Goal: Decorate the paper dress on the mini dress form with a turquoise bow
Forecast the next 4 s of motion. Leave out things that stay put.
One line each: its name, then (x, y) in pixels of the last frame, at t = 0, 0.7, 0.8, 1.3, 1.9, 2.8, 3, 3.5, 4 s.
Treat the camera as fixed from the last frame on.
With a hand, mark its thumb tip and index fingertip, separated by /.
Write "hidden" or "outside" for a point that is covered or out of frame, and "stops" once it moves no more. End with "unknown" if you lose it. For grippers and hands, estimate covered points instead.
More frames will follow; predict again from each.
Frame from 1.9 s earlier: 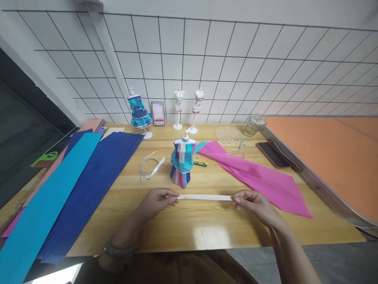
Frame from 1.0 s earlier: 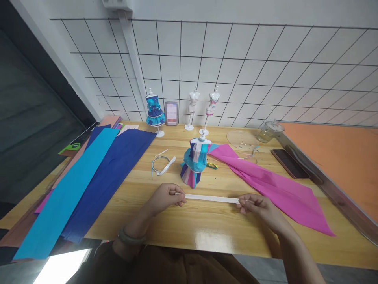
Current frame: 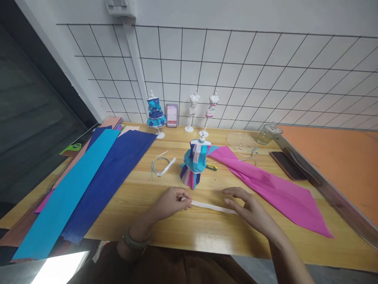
pale narrow paper strip: (211, 207) (198, 199) (199, 196) (201, 167) (199, 161) (197, 158) stops
left hand: (193, 203)/(192, 205) (193, 199)/(191, 202) (193, 195)/(191, 197) (193, 166)/(191, 167) (191, 161)/(189, 163) (189, 157)/(188, 158) (189, 156)/(186, 157) (187, 152)/(184, 153) (191, 150)/(186, 150)
right hand: (226, 200)/(222, 194) (207, 198)/(206, 206) (207, 196)/(207, 204) (211, 167)/(214, 171) (209, 162)/(208, 164) (207, 158)/(207, 158) (207, 157)/(205, 154) (206, 158)/(200, 158) (207, 156)/(200, 155)

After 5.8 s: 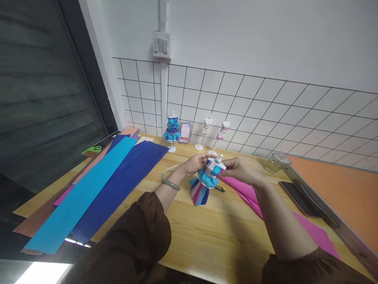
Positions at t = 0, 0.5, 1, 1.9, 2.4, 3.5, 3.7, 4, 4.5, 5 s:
pale narrow paper strip: (211, 174) (215, 173) (228, 171) (223, 169) (220, 167) (221, 167) (220, 167) (216, 166) stops
mini dress form with striped paper dress: (208, 179) (211, 178) (222, 175) (217, 172) (214, 171) (215, 171) (214, 171) (212, 170) (210, 170) (209, 170)
left hand: (213, 167)/(216, 157) (208, 158)/(207, 157) (214, 174)/(216, 180) (222, 180)/(220, 179) (214, 173)/(210, 174) (211, 176)/(209, 175) (214, 180)/(213, 175) (214, 180)/(212, 175) (207, 174)/(205, 175) (209, 174)/(206, 173)
right hand: (218, 176)/(217, 177) (222, 175)/(222, 176) (232, 174)/(235, 178) (228, 172)/(226, 172) (224, 170)/(224, 171) (225, 171)/(225, 171) (224, 170)/(225, 171) (219, 167)/(219, 171) stops

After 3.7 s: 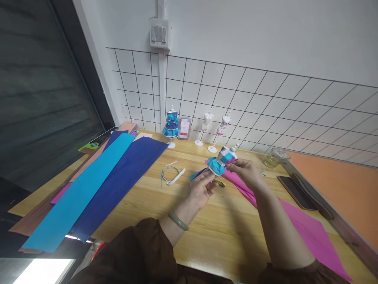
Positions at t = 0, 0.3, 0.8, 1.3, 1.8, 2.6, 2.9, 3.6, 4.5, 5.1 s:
pale narrow paper strip: (221, 163) (217, 162) (216, 162) (215, 163) (216, 163) (217, 164) (226, 171) (232, 182) (223, 180) (213, 164)
mini dress form with striped paper dress: (216, 166) (213, 166) (211, 166) (210, 166) (211, 166) (213, 168) (220, 175) (225, 184) (216, 182) (208, 171)
left hand: (215, 176)/(213, 171) (215, 175)/(213, 171) (208, 170)/(206, 171) (210, 170)/(207, 169) (207, 170)/(206, 171) (209, 176)/(204, 175) (205, 173)/(203, 171) (217, 170)/(216, 173) (209, 166)/(208, 163) (209, 164)/(208, 154)
right hand: (225, 165)/(226, 167) (220, 163)/(220, 166) (218, 163)/(219, 166) (218, 164)/(218, 167) (218, 164)/(219, 167) (222, 167)/(221, 169) (230, 174)/(228, 175) (234, 182)/(234, 182) (228, 180)/(229, 183) (216, 163)/(211, 163)

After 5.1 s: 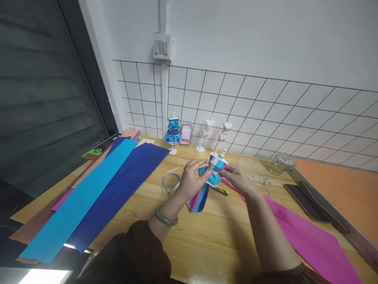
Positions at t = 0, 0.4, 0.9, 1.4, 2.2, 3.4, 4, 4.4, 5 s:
pale narrow paper strip: (214, 171) (214, 165) (211, 161) (212, 159) (211, 163) (208, 177) (206, 177) (206, 174) (203, 168)
mini dress form with striped paper dress: (210, 178) (211, 173) (208, 168) (210, 165) (206, 167) (204, 169) (203, 169) stops
left hand: (211, 171)/(209, 161) (203, 162)/(208, 154) (205, 150)/(207, 150) (214, 162)/(211, 150) (207, 159)/(211, 150) (208, 162)/(212, 154) (211, 162)/(213, 155) (207, 160)/(211, 153) (206, 160)/(208, 155)
right hand: (217, 170)/(212, 170) (218, 165)/(213, 165) (215, 160)/(209, 160) (216, 157)/(214, 160) (215, 158)/(212, 168) (209, 166)/(210, 174) (209, 166)/(206, 169) (209, 165)/(205, 165) (201, 169)/(204, 170)

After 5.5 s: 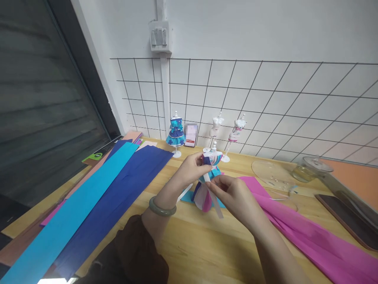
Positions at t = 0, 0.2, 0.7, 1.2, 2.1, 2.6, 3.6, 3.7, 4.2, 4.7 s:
pale narrow paper strip: (208, 180) (210, 179) (211, 179) (213, 172) (213, 170) (215, 170) (217, 170) stops
left hand: (216, 168)/(219, 159) (215, 168)/(218, 157) (216, 170)/(220, 162) (211, 170)/(221, 161) (217, 176)/(223, 157) (218, 170)/(221, 155) (215, 172)/(222, 158) (214, 172)/(221, 157) (215, 173)/(223, 159) (219, 170)/(221, 160)
right hand: (208, 182)/(213, 194) (212, 182)/(213, 191) (213, 181)/(210, 186) (216, 178)/(214, 184) (220, 176)/(217, 179) (221, 174)/(219, 179) (225, 172)/(223, 175) (225, 171)/(223, 173) stops

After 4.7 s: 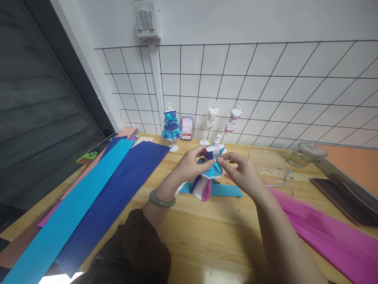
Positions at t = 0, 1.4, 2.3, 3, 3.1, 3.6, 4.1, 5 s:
pale narrow paper strip: (215, 160) (206, 158) (210, 165) (212, 165) (212, 165) (209, 164) (207, 165) (206, 167)
mini dress form with striped paper dress: (210, 170) (205, 177) (204, 179) (206, 178) (207, 178) (205, 176) stops
left hand: (215, 161)/(217, 151) (210, 158)/(212, 156) (213, 167)/(216, 156) (212, 167)/(215, 160) (212, 167)/(215, 160) (213, 161)/(214, 155) (209, 162)/(210, 156) (207, 166)/(211, 159)
right hand: (219, 160)/(218, 163) (208, 174)/(200, 169) (219, 164)/(220, 162) (215, 167)/(215, 170) (214, 166)/(215, 170) (215, 165)/(213, 166) (212, 171)/(207, 171) (212, 174)/(208, 177)

